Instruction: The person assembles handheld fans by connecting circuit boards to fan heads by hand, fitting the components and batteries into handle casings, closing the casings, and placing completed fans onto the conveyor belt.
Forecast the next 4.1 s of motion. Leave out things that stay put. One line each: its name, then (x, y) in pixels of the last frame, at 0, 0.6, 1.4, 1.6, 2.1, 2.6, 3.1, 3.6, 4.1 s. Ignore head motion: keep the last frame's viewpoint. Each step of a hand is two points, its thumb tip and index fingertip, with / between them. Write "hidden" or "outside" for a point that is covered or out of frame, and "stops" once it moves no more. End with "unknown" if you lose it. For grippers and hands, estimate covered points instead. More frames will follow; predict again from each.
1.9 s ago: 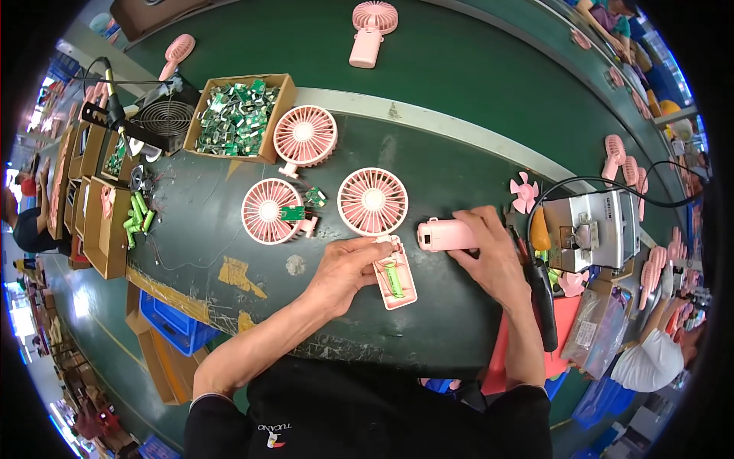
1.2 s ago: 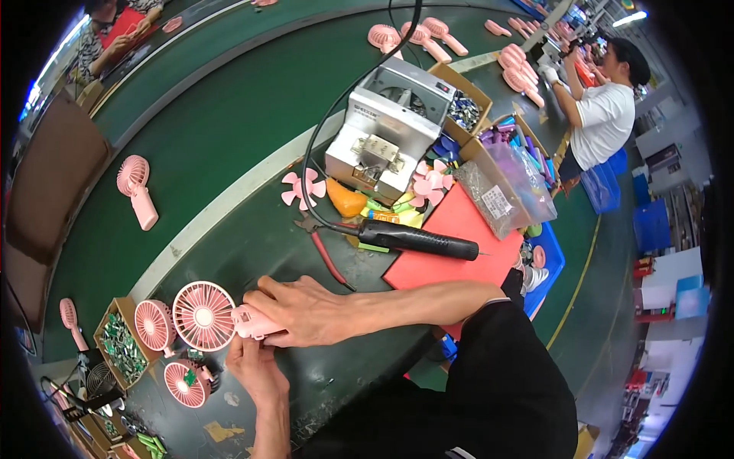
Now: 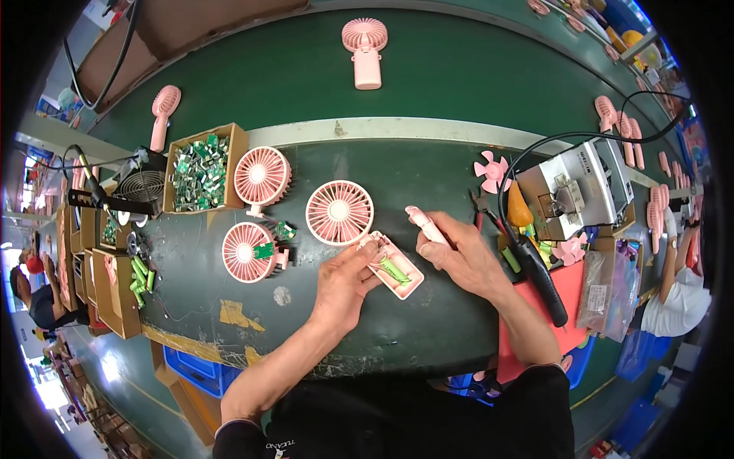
pink handheld fan being assembled: (362, 236) (370, 227) (382, 226) (366, 226) (368, 223) (375, 226) (385, 207) (410, 216) (390, 229)
pink handle casing cover: (428, 228) (412, 250) (412, 247) (390, 245) (388, 244) (399, 249) (410, 250) (421, 266) (407, 277)
left hand: (371, 244)/(381, 240) (365, 230)/(389, 228) (380, 229)/(401, 231) (379, 231)/(386, 230) (374, 225)/(378, 223) (382, 233)/(389, 238) (392, 230)/(401, 225) (405, 262)/(410, 255) (396, 267)/(403, 256)
right hand: (420, 252)/(416, 222) (407, 269)/(422, 234) (404, 262)/(423, 239) (390, 260)/(408, 234) (388, 261)/(409, 240) (392, 266)/(406, 247) (428, 282)/(416, 244) (420, 293)/(402, 267) (402, 318)/(387, 286)

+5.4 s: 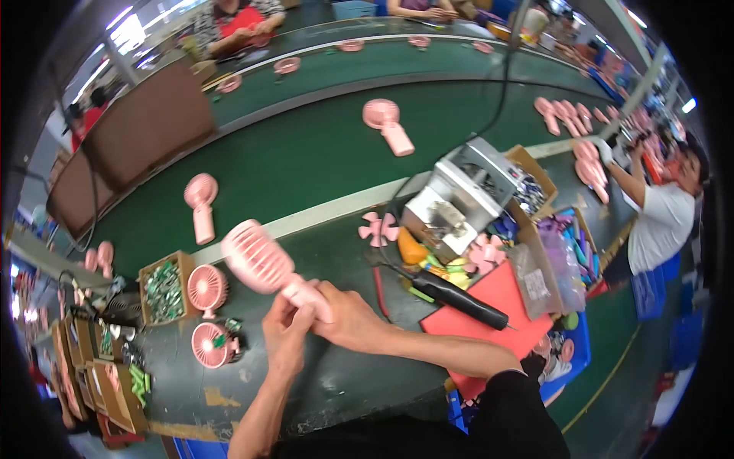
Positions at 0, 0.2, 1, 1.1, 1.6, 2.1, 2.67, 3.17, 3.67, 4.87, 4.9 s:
pink handheld fan being assembled: (278, 273) (275, 274) (342, 268) (341, 268) (331, 271) (351, 267) (359, 269) (362, 269) (361, 271) (351, 271) (350, 272)
pink handle casing cover: (309, 299) (304, 292) (346, 300) (345, 300) (335, 302) (353, 299) (359, 301) (362, 302) (362, 302) (352, 302) (352, 303)
black electric screwdriver: (461, 301) (461, 301) (459, 294) (457, 292) (501, 187) (491, 187) (428, 212) (369, 256) (356, 257) (482, 176) (482, 178)
left hand: (314, 302)/(306, 278) (317, 291)/(308, 271) (360, 300)/(356, 282) (358, 300)/(355, 283) (348, 301)/(346, 281) (369, 298)/(364, 276) (374, 300)/(372, 282) (377, 301)/(377, 280) (375, 302)/(375, 285) (368, 302)/(364, 286) (368, 301)/(364, 286)
right hand: (307, 321)/(311, 298) (324, 321)/(330, 287) (461, 308)/(468, 277) (458, 311)/(465, 275) (562, 158)/(500, 124) (482, 170)/(497, 137) (483, 175)/(447, 150) (395, 283)/(400, 190) (358, 268)/(376, 213) (477, 149)/(486, 146) (477, 149)/(485, 146)

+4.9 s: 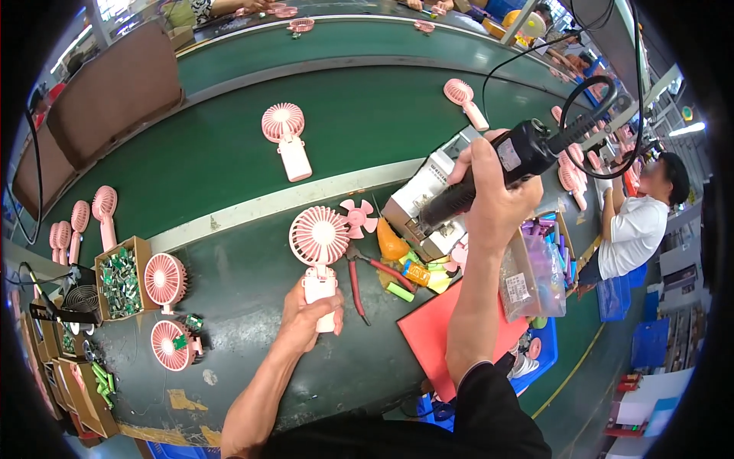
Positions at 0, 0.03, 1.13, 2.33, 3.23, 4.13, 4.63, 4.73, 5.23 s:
black electric screwdriver: (487, 174) (486, 176) (381, 226) (381, 262) (513, 187) (406, 226) (391, 225) (388, 225) (374, 247)
right hand: (483, 143)/(490, 141) (482, 143)/(489, 140) (351, 224)/(372, 183) (327, 276)/(352, 227) (507, 160)/(514, 141) (431, 240)/(412, 166) (391, 225)/(391, 172) (389, 227)/(390, 173) (374, 247)/(382, 209)

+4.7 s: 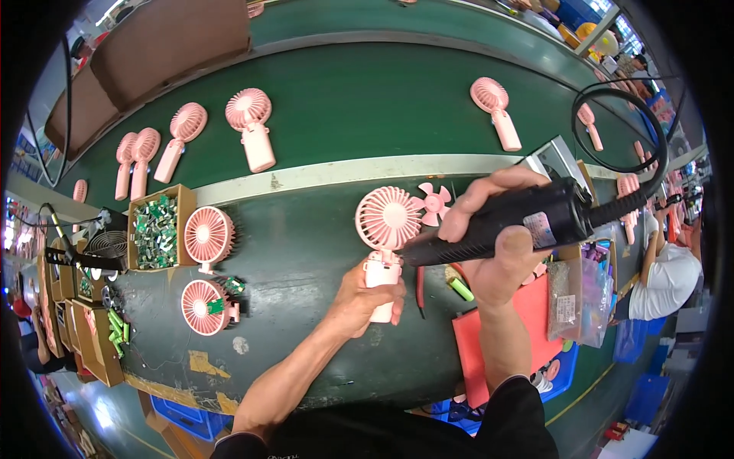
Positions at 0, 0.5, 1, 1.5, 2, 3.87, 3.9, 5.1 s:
pink handheld fan being assembled: (385, 249) (370, 256) (369, 275) (459, 401) (418, 312) (516, 287) (518, 288) (531, 106)
pink handle casing cover: (382, 288) (387, 290) (382, 282) (354, 285) (362, 282) (380, 255) (380, 255) (433, 136)
black electric screwdriver: (499, 225) (476, 244) (467, 254) (583, 254) (583, 259) (587, 211) (589, 212) (604, 218)
left hand: (403, 291)/(400, 267) (403, 294)/(400, 268) (404, 284)/(399, 262) (345, 240)/(394, 262) (365, 257)/(389, 263) (390, 260)/(388, 252) (389, 259)/(388, 250) (429, 130)/(430, 114)
right hand: (508, 229)/(504, 168) (483, 246)/(486, 205) (459, 253)/(475, 217) (657, 250)/(610, 182) (659, 266)/(608, 184) (651, 190)/(611, 121) (654, 193)/(615, 122) (660, 212)/(629, 151)

